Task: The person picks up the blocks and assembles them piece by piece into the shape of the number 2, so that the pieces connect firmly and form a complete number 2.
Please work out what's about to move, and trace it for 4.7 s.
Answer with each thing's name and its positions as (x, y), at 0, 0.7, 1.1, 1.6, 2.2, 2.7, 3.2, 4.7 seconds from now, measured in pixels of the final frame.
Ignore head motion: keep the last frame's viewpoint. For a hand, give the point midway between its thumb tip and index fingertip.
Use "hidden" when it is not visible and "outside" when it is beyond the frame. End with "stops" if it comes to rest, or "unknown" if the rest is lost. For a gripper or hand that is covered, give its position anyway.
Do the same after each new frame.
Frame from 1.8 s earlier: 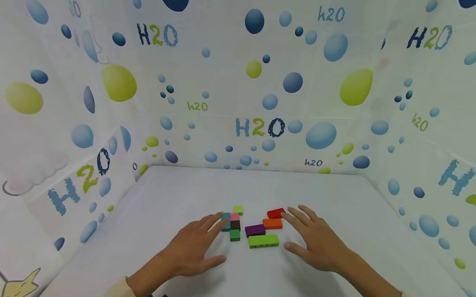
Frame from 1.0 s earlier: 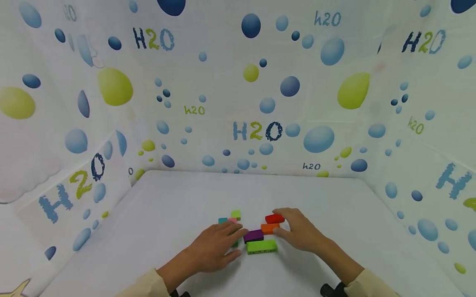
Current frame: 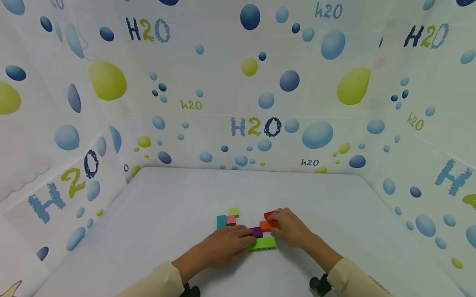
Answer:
orange rectangular block: (269, 226) (271, 226) (274, 226) (278, 228) (279, 240) (277, 254) (276, 267) (277, 279)
right hand: (264, 226) (267, 228) (270, 228) (274, 230) (274, 243) (272, 257) (271, 269) (272, 278)

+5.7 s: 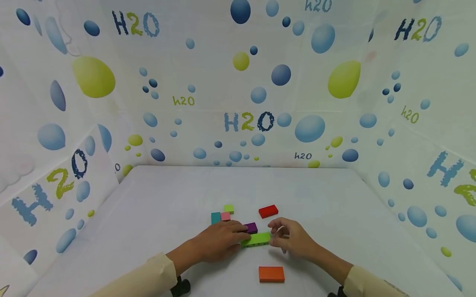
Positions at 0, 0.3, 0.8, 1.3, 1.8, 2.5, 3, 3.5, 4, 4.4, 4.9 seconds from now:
long lime-green block: (257, 239) (257, 239) (256, 240) (259, 241) (259, 242) (247, 251) (241, 263) (241, 270) (241, 273) stops
left hand: (240, 244) (240, 244) (239, 244) (236, 238) (230, 234) stops
right hand: (262, 235) (259, 235) (259, 241) (262, 242) (262, 242) (251, 252) (246, 264) (246, 270) (246, 273) stops

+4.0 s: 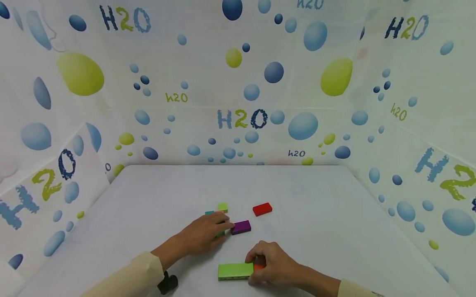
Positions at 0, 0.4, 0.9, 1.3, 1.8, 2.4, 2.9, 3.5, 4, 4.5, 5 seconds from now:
purple rectangular block: (241, 227) (241, 227) (241, 227) (241, 227) (241, 227) (241, 226) (242, 227) (243, 229) (241, 233) (237, 239) (232, 248)
left hand: (224, 232) (224, 232) (224, 232) (224, 232) (216, 227) stops
right hand: (241, 270) (242, 273) (242, 272) (241, 260) (242, 235) (238, 228) (238, 228) (240, 230) (239, 233) (234, 240) (231, 247)

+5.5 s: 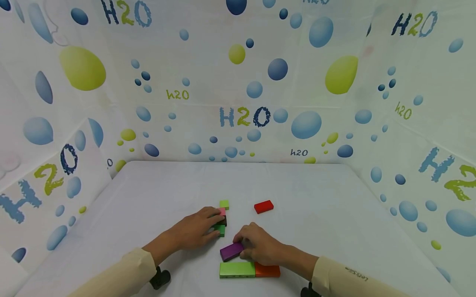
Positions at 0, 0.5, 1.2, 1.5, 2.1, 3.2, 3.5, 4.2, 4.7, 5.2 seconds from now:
red rectangular block: (264, 206) (264, 206) (264, 206) (264, 206) (264, 206) (262, 213) (260, 217) (254, 228) (252, 234) (252, 236)
left hand: (216, 226) (216, 225) (217, 224) (221, 229) (233, 264) (228, 274) stops
right hand: (230, 249) (230, 250) (232, 249) (239, 240) (254, 219) (259, 214) (257, 217) (251, 227) (249, 232) (250, 235)

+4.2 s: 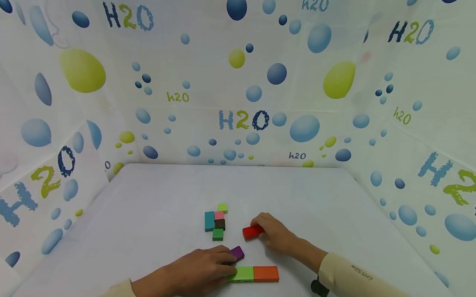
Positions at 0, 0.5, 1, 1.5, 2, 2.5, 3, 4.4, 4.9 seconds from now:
red rectangular block: (253, 232) (251, 238) (252, 240) (251, 244) stops
right hand: (250, 231) (248, 236) (249, 239) (248, 243) (247, 245) (245, 244) (244, 243) (215, 238) (216, 237)

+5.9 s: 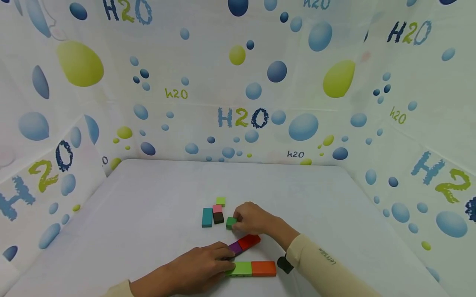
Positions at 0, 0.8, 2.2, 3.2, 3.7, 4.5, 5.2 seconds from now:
small dark-green square block: (231, 223) (251, 221) (260, 229) stops
right hand: (228, 225) (248, 223) (256, 232) (259, 233) (257, 231) (256, 231) (253, 222)

